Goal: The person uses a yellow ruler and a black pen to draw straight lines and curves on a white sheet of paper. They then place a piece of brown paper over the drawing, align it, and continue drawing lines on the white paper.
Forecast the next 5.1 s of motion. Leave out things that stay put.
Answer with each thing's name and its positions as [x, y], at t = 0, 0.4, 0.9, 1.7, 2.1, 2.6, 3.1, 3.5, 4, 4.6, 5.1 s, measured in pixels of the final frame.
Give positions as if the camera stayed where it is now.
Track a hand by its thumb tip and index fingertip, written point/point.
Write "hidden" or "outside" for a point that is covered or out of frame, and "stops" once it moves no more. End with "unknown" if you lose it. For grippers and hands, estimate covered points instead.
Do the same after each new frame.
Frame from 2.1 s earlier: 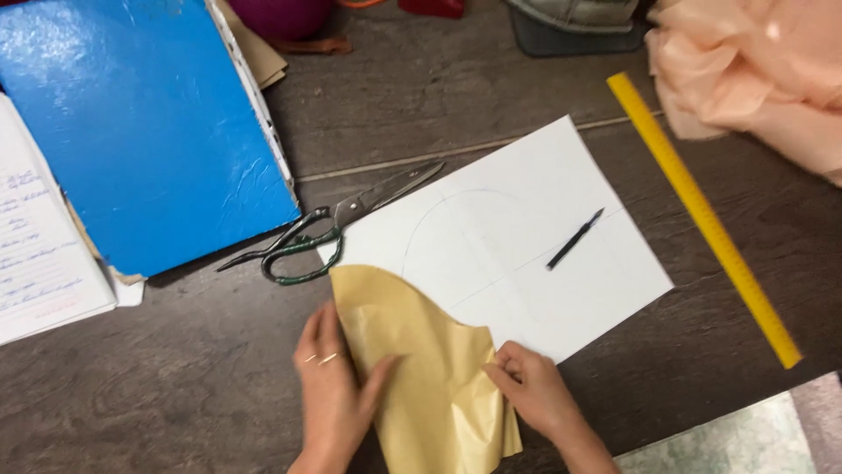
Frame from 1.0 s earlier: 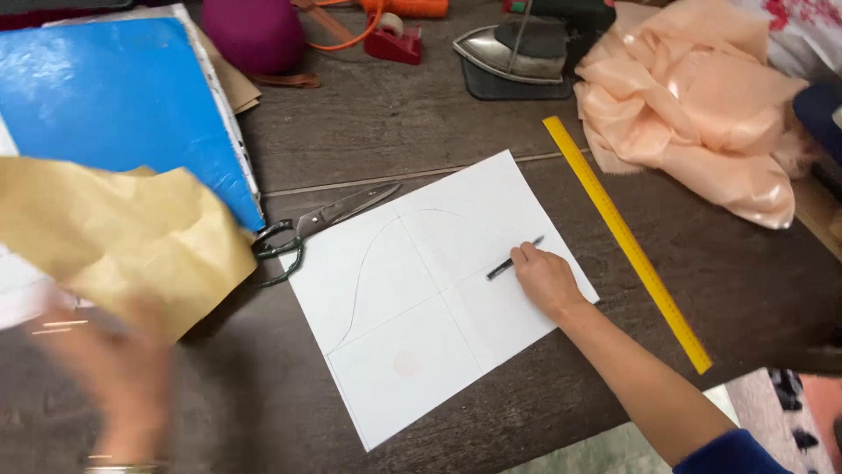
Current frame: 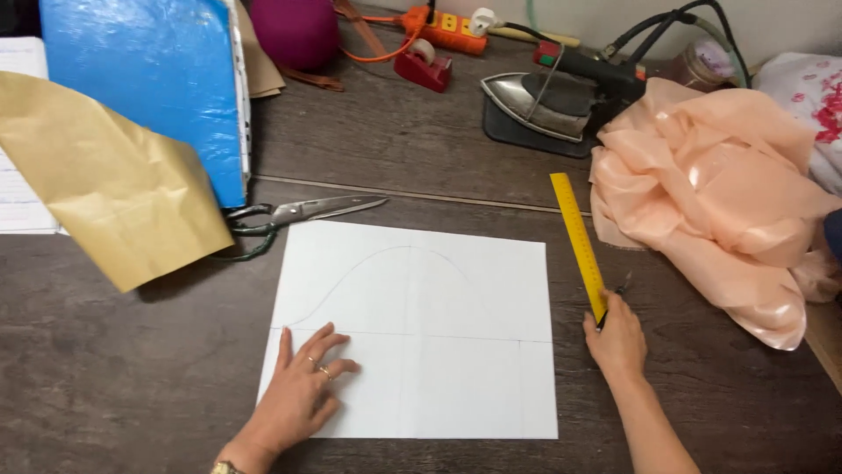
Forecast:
black pen: [612, 304] [614, 300] [522, 294] [446, 274] [444, 276] [449, 271] [451, 271] stops
yellow ruler: [596, 292] [603, 291] [516, 307] [437, 284] [422, 287] [423, 282] [424, 281] [424, 281] [421, 275] [426, 278] [429, 275]
white sheet of paper: [413, 329] [422, 354] [421, 361] [406, 349] stops
left hand: [330, 400]/[356, 372] [334, 412]/[361, 393] [291, 407]/[278, 376] [300, 407]/[297, 349] [302, 405]/[291, 351] [300, 402]/[293, 352] stops
right hand: [589, 314]/[603, 293] [601, 319]/[604, 287] [521, 317]/[505, 304] [441, 300]/[427, 284] [429, 302]/[430, 282] [432, 296]/[436, 276] [433, 293]/[438, 276] [434, 294]/[438, 277] [430, 288]/[435, 268] [429, 291]/[439, 270] [434, 293]/[442, 272]

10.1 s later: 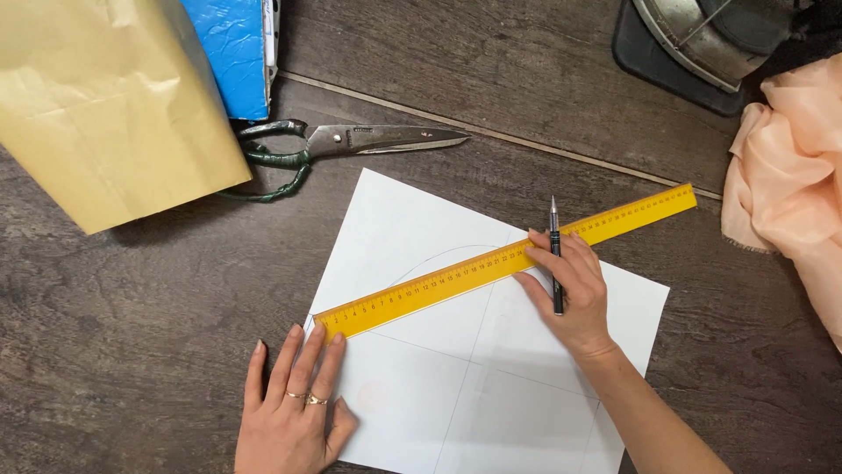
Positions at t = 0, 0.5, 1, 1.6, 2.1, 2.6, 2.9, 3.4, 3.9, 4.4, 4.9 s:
left hand: [338, 395]/[338, 339] [340, 396]/[339, 339] [347, 394]/[345, 334] [347, 396]/[345, 336] [348, 394]/[346, 333] [348, 382]/[347, 332] [363, 378]/[347, 329] [410, 360]/[413, 301] [435, 358]/[437, 289] [434, 355]/[438, 288] [399, 337]/[437, 285]

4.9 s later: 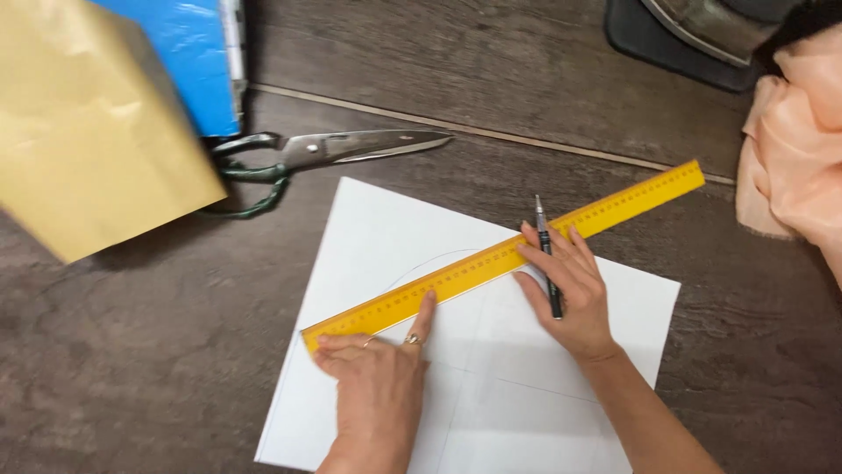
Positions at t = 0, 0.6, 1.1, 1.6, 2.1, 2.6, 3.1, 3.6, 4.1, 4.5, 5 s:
black pen: [547, 255] [583, 249] [568, 213] [562, 208] [560, 209] [561, 208] [604, 253] [569, 328] [488, 402] [617, 241] [550, 211]
yellow ruler: [508, 255] [503, 257] [505, 253] [507, 251] [507, 251] [508, 251] [517, 254] [514, 353] [254, 341] [400, 408] [449, 421]
left hand: [392, 350]/[429, 296] [376, 355]/[430, 291] [376, 351]/[434, 291] [418, 352]/[434, 291] [380, 350]/[432, 292] [379, 350]/[432, 293] [403, 351]/[385, 294] [348, 393]/[336, 395] [259, 323]/[233, 290] [413, 395]/[382, 356] [452, 407]/[434, 377]
right hand: [518, 273]/[519, 248] [573, 236]/[550, 217] [549, 206]/[535, 211] [533, 219]/[534, 220] [533, 221]/[531, 220] [534, 221]/[532, 220] [579, 236]/[565, 222] [527, 351]/[538, 309] [437, 429]/[444, 376] [599, 238]/[565, 231] [524, 222]/[521, 218]

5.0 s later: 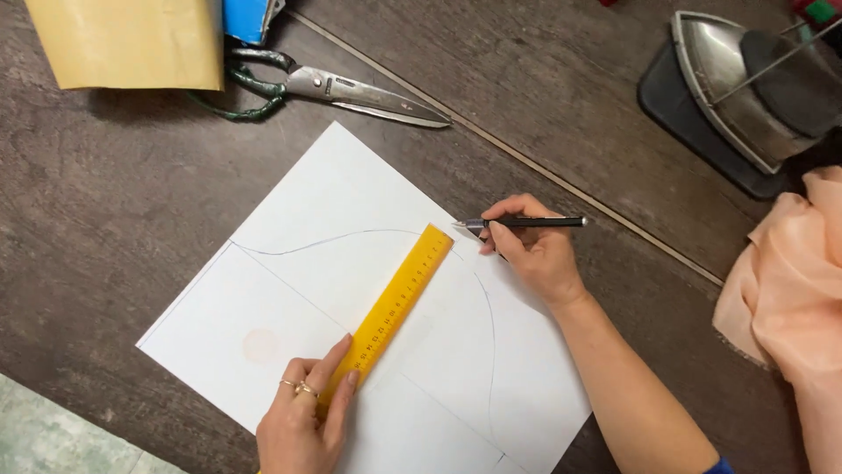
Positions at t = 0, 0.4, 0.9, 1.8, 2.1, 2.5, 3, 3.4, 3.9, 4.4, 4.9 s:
black pen: [521, 222] [527, 228] [529, 230] [526, 238] [550, 221] [559, 329] [495, 377] [523, 350] [573, 314] [524, 302] [470, 292]
yellow ruler: [339, 384] [341, 390] [330, 395] [333, 395] [336, 390] [159, 313] [134, 241] [122, 227] [162, 206] stops
white sheet of paper: [375, 349] [375, 349] [375, 349] [375, 349] [375, 349] [375, 349] [407, 357] [424, 341] [429, 340] [448, 366] [450, 352]
left hand: [350, 375]/[345, 337] [352, 375]/[348, 338] [352, 376]/[347, 340] [353, 376]/[349, 339] [347, 377]/[345, 340] [152, 311]/[138, 278] [165, 212]/[183, 182] [201, 219]/[220, 196] [307, 277]/[333, 229] [331, 257]/[341, 243] [358, 221]/[395, 205]
right hand: [492, 224]/[491, 220] [498, 226]/[493, 226] [500, 226]/[496, 232] [498, 233]/[493, 237] [522, 218]/[517, 222] [546, 313]/[527, 295] [461, 372]/[492, 343] [493, 344]/[509, 318] [552, 302]/[558, 278] [534, 287]/[525, 263] [470, 285]/[470, 269]

